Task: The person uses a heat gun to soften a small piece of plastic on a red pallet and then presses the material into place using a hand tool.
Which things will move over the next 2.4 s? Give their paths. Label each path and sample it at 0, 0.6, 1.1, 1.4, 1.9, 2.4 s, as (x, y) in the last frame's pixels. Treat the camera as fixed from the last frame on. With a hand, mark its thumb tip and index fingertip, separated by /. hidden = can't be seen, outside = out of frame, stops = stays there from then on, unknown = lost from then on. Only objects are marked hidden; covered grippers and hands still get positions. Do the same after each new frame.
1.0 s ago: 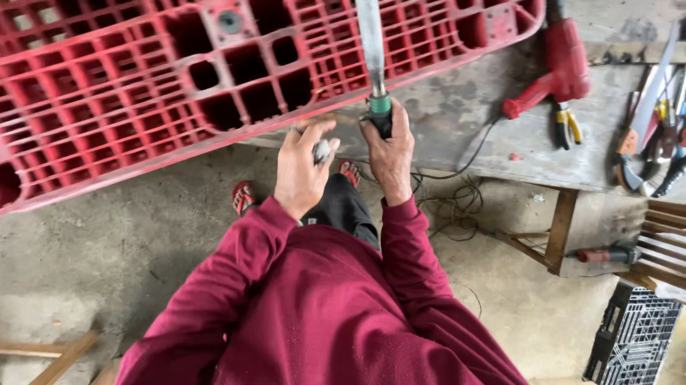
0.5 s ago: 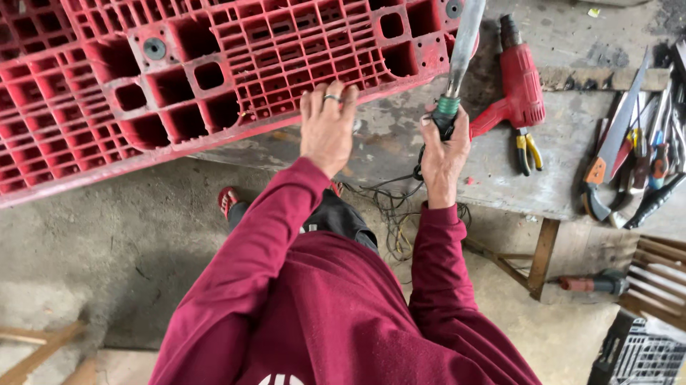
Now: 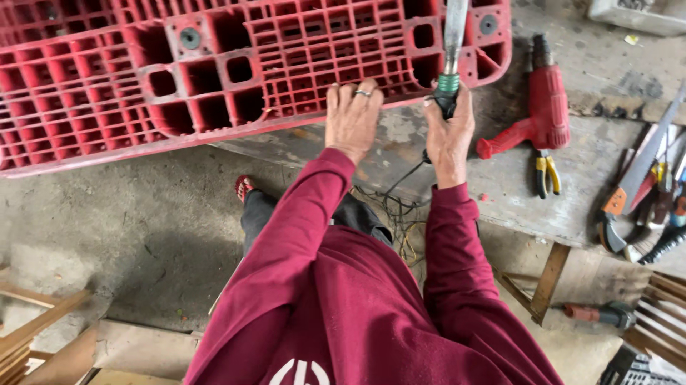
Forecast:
red plastic pallet: (204, 64) (165, 67) (171, 88) (168, 95) (145, 70) (135, 62)
soldering iron with green and black handle: (451, 59) (439, 111) (422, 117) (396, 113) (345, 96) (331, 88)
small gray-white wad: hidden (308, 165) (326, 180) (325, 169) hidden hidden
left hand: (367, 108)/(376, 94) (309, 154)/(314, 144) (346, 174)/(349, 168) (344, 162)/(347, 166) (304, 160)/(304, 134) (290, 157)/(295, 144)
right hand: (429, 102)/(443, 83) (414, 149)/(420, 138) (401, 158)/(410, 143) (378, 168)/(386, 152) (337, 157)/(345, 139) (323, 147)/(336, 130)

